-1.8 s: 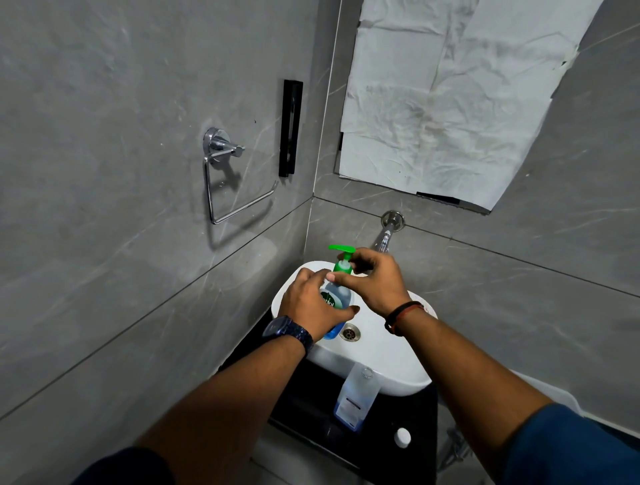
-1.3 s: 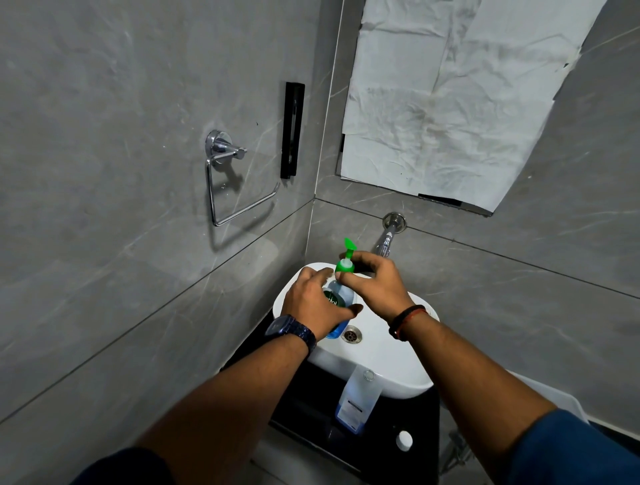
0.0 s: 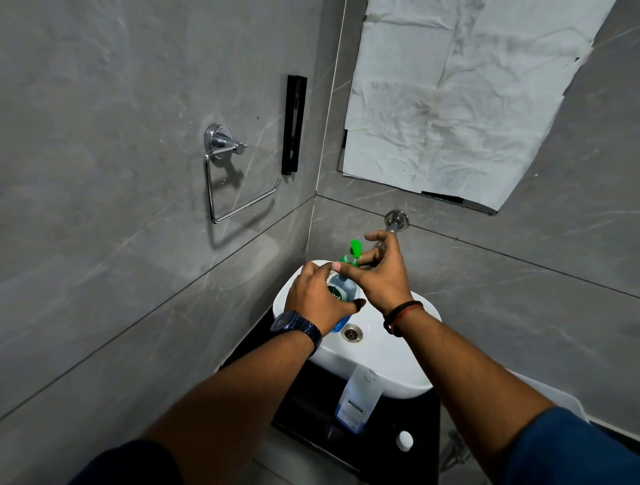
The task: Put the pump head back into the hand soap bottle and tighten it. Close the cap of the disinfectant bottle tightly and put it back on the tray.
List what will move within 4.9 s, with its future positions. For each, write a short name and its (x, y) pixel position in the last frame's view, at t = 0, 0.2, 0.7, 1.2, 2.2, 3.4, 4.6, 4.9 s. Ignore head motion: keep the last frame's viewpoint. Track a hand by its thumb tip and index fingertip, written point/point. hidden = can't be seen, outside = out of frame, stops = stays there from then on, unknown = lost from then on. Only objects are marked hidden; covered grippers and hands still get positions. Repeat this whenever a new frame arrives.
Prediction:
clear hand soap bottle: (341, 294) (341, 294) (338, 294) (338, 293) (299, 308) (259, 364) stops
green pump head: (353, 253) (352, 252) (346, 250) (346, 249) (301, 275) (257, 340) stops
disinfectant bottle with blue liquid: (358, 400) (358, 400) (358, 400) (358, 400) (358, 400) (358, 400) (365, 390) (368, 384)
white bottle cap: (405, 440) (405, 440) (405, 440) (405, 440) (405, 440) hidden (398, 438) (401, 378)
left hand: (365, 302)/(337, 272) (365, 301)/(337, 267) (361, 301)/(333, 267) (359, 301)/(331, 267) (321, 314)/(294, 289) (274, 385)/(238, 346) (382, 415)/(356, 377) (382, 401)/(361, 368)
right hand: (334, 267)/(364, 238) (338, 268)/(362, 235) (334, 271)/(361, 241) (330, 266)/(358, 245) (308, 262)/(307, 242) (297, 360)/(309, 326) (396, 443)/(392, 433) (394, 382)/(394, 367)

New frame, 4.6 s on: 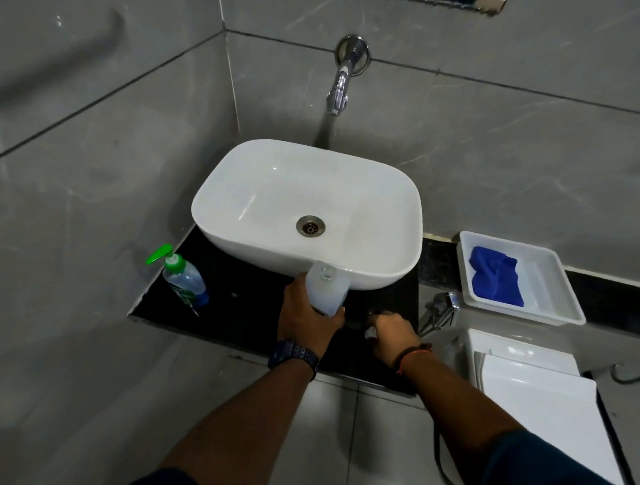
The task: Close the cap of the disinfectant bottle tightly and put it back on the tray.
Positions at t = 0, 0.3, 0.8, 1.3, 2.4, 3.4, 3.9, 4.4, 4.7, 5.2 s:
disinfectant bottle with blue liquid: (326, 290) (326, 283) (362, 234) (368, 211) (370, 215) (401, 119) (470, 147) (611, 219) (569, 252) (539, 256)
white bottle cap: (371, 333) (365, 272) (379, 197) hidden (409, 119) outside (517, 56) outside (589, 235) (555, 241)
left hand: (349, 313)/(314, 276) (347, 299)/(316, 266) (390, 260)/(353, 205) (391, 236)/(348, 178) (408, 268)/(361, 172) (467, 136)/(384, 94) (525, 159)/(464, 96) (551, 236)/(530, 191) (517, 266)/(499, 230) (486, 269)/(472, 238)
right hand: (370, 335)/(365, 325) (359, 276)/(358, 257) (378, 207)/(357, 184) (362, 153)/(431, 167) (377, 134)/(393, 125) (376, 223)/(394, 177) (427, 207)/(457, 174) (568, 233)/(594, 225) (544, 266)/(565, 255) (528, 274)/(537, 267)

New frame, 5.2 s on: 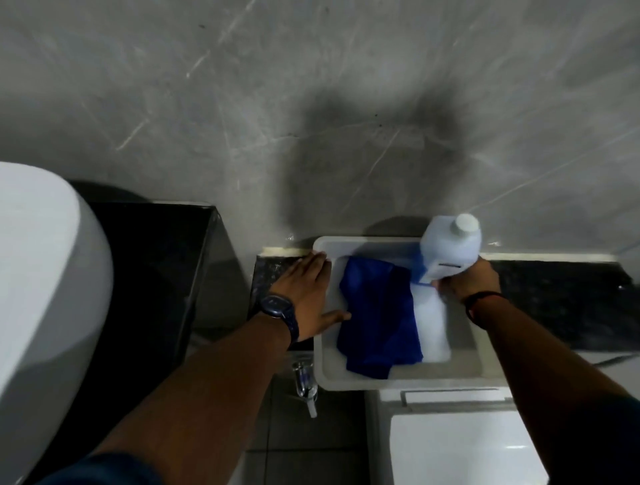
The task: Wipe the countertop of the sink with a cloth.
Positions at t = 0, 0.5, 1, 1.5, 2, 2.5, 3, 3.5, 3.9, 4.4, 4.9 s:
blue cloth: (379, 316) (369, 315) (376, 303) hidden outside outside outside outside outside outside (367, 376)
left hand: (350, 311)/(328, 252) (343, 298)/(326, 248) (349, 316)/(336, 256) unknown
right hand: (433, 285)/(447, 268) (372, 289)/(402, 268) (386, 289)/(390, 264) outside outside outside outside outside outside outside (393, 341)/(392, 319)

